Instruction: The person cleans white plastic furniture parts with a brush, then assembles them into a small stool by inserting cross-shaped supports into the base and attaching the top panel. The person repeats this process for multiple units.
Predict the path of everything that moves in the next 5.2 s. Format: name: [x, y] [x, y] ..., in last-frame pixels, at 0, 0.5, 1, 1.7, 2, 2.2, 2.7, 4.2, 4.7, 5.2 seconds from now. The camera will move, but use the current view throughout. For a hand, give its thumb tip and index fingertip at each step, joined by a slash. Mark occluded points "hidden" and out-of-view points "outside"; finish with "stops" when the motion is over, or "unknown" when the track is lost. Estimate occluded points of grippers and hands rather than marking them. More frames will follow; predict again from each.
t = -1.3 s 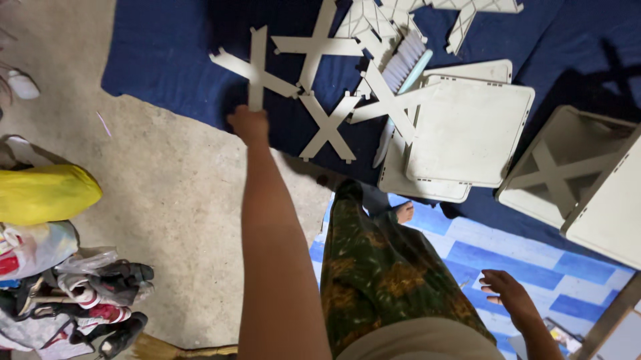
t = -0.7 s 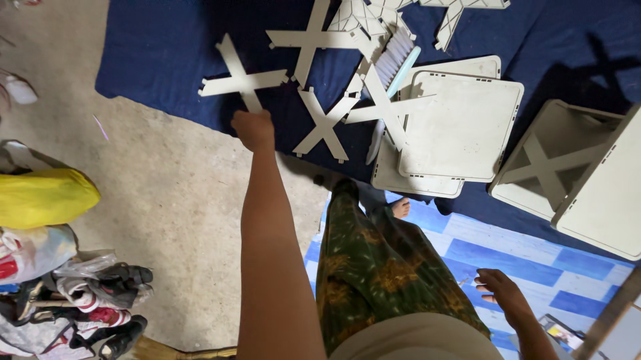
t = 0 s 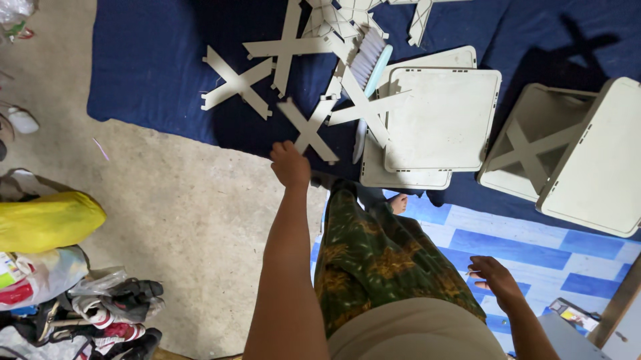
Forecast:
white cross-shaped support: [307, 131] [423, 172] [472, 206] [501, 213] [516, 240] [515, 256] [571, 287] [550, 250] [575, 247] [592, 250]
light blue hand brush: [369, 80] [369, 80] [365, 89] [387, 93] [530, 222] [576, 261] [633, 355] outside outside outside
left hand: [296, 154]/[290, 146] [427, 220]/[417, 214] [356, 152]/[342, 142] [358, 129]/[360, 134] [438, 237]/[441, 214] [469, 268]/[480, 244] [486, 319]/[499, 294] [518, 269]/[508, 249] [543, 302]/[528, 280] [493, 322]/[481, 305]
right hand: [476, 259]/[470, 257] [438, 205]/[431, 196] [469, 217]/[458, 207] [504, 240]/[490, 221] [518, 273]/[504, 250] [518, 289]/[508, 271] [629, 327]/[564, 290] [546, 279]/[591, 261] [562, 282]/[617, 262] [594, 281]/[618, 256]

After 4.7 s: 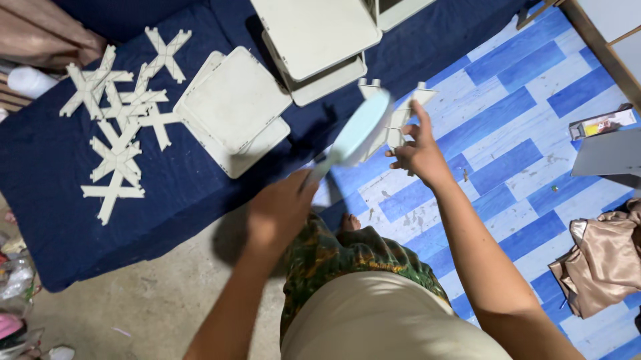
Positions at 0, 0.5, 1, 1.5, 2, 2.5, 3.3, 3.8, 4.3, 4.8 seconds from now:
white cross-shaped support: [394, 120] [415, 109] [356, 110] [312, 99] [284, 77] [256, 82] [261, 105] [270, 108] [262, 94] [262, 94]
light blue hand brush: [351, 142] [355, 189] [202, 101] [247, 54] [247, 54] [247, 54] [247, 54] [247, 54] [247, 54] [187, 118]
left hand: [316, 183]/[310, 177] [328, 225]/[327, 219] [270, 160]/[243, 149] [312, 108]/[323, 123] [285, 75]/[287, 86] [258, 93]/[262, 94] [266, 111]/[268, 117] [277, 112]/[283, 123] [244, 122]/[251, 130] [239, 164]/[232, 159]
right hand: [399, 152]/[417, 105] [420, 132]/[433, 99] [359, 136]/[374, 103] [329, 139]/[329, 112] [354, 117]/[350, 119] [346, 120]/[339, 122] [344, 120]/[337, 122] [348, 121]/[341, 119] [342, 126]/[338, 134] [332, 157]/[333, 161]

